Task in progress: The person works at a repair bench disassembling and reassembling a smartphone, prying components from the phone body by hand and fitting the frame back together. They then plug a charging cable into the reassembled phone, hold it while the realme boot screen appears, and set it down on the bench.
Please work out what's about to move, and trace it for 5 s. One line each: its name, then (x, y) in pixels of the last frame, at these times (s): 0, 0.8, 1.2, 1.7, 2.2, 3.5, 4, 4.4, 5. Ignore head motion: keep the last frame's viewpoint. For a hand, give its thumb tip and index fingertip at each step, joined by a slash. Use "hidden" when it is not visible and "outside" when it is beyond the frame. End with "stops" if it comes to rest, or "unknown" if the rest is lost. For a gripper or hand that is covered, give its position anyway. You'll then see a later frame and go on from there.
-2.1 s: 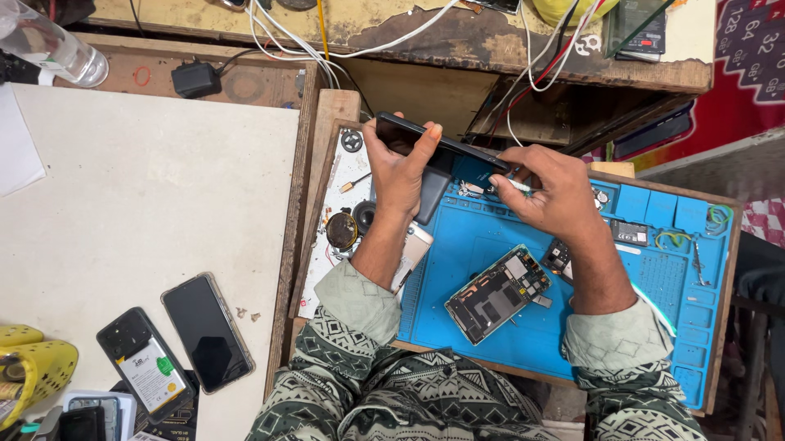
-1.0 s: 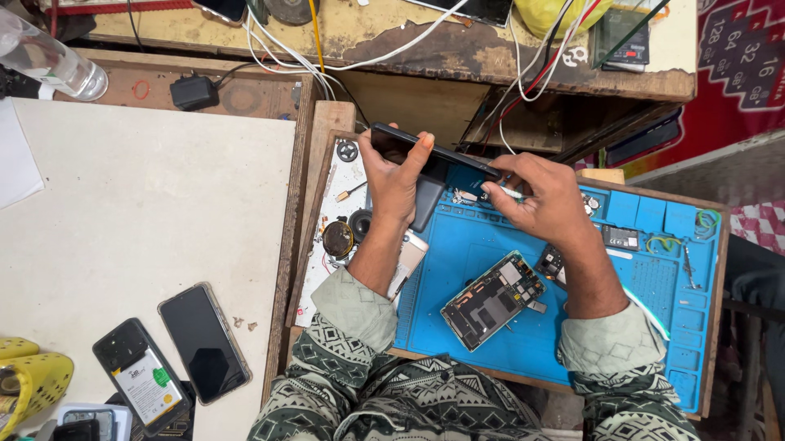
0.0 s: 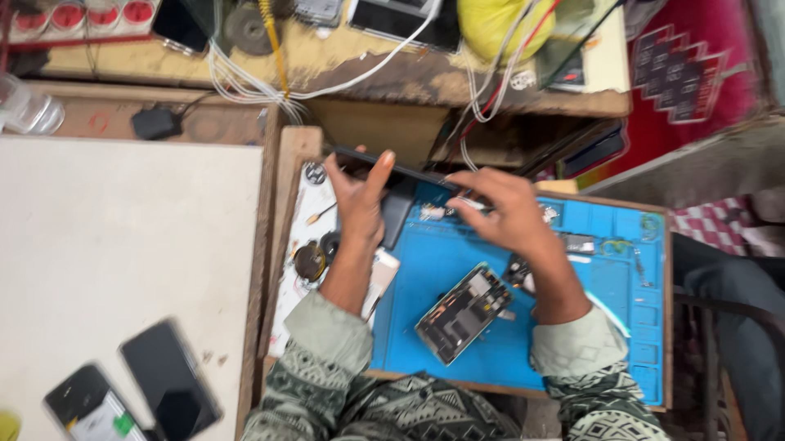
left hand: (386, 160)/(352, 146) (389, 161)/(346, 142) (387, 162)/(348, 147) (388, 162)/(351, 149) (351, 152)/(353, 142) (397, 172)/(346, 144) (391, 167)/(349, 144) stops

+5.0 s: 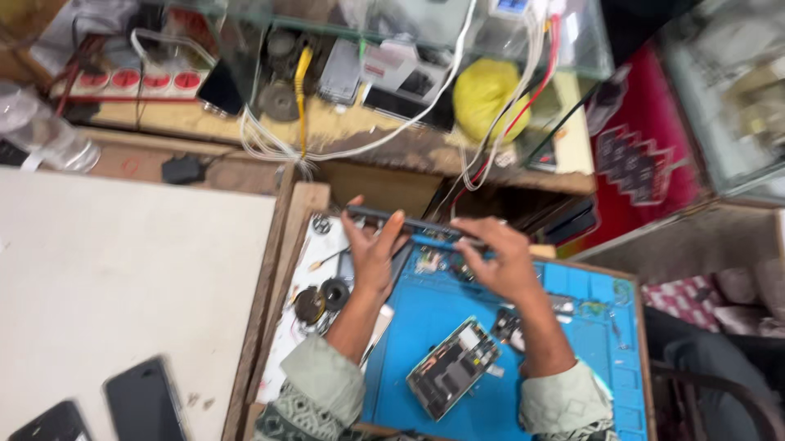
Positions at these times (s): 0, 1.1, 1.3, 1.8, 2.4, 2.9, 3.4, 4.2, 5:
black realme smartphone: (407, 228) (430, 216) (416, 222) (425, 213) (430, 215) (416, 210) (420, 211) (427, 236) (403, 218)
white charging cable: (472, 244) (494, 233) (474, 242) (500, 243) (504, 239) (479, 237) (482, 236) (496, 260) (478, 234)
left hand: (399, 218)/(363, 199) (418, 230)/(380, 198) (409, 225)/(370, 199) (397, 214)/(376, 187) (414, 226)/(377, 183) (397, 221)/(364, 184) (398, 218)/(369, 180) (437, 226)/(431, 199) (405, 210)/(401, 186)
right hand: (459, 243)/(458, 223) (480, 233)/(481, 207) (462, 243)/(462, 221) (475, 236)/(477, 205) (480, 241)/(480, 207) (454, 261)/(466, 202) (453, 260)/(470, 196) (468, 295)/(479, 220) (477, 239)/(480, 230)

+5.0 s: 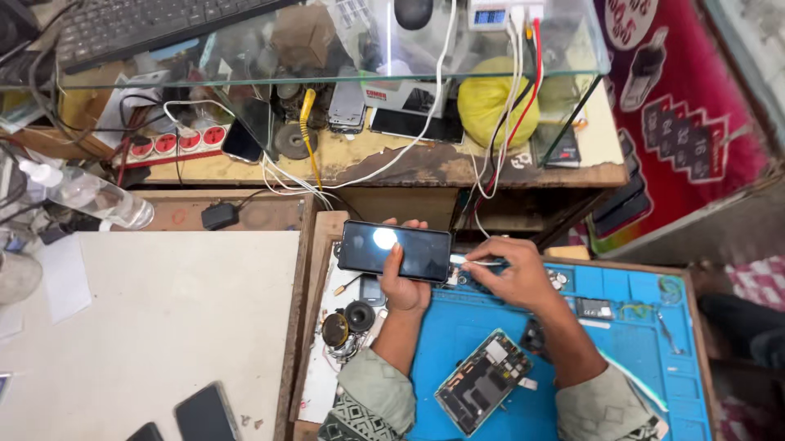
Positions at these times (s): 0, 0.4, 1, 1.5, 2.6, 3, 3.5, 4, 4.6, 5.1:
black realme smartphone: (396, 251) (399, 248) (399, 245) (390, 244) (384, 247) (400, 246) (424, 191) (350, 160) (307, 146) (317, 140)
white charging cable: (471, 261) (470, 263) (469, 265) (471, 266) (474, 264) (451, 223) stops
left hand: (396, 245)/(393, 220) (404, 241)/(398, 218) (404, 236)/(400, 216) (397, 237)/(391, 219) (388, 243)/(384, 217) (424, 249)/(402, 217) (434, 266)/(403, 232) (396, 265)/(366, 241) (388, 256)/(366, 235) (394, 255)/(374, 233)
right hand: (468, 267)/(470, 257) (470, 265)/(473, 256) (467, 262)/(471, 256) (447, 262)/(454, 256) (448, 268)/(450, 248) (432, 289)/(430, 228) (427, 230)/(451, 198) (350, 189)/(372, 155) (301, 168)/(308, 121) (319, 163)/(330, 118)

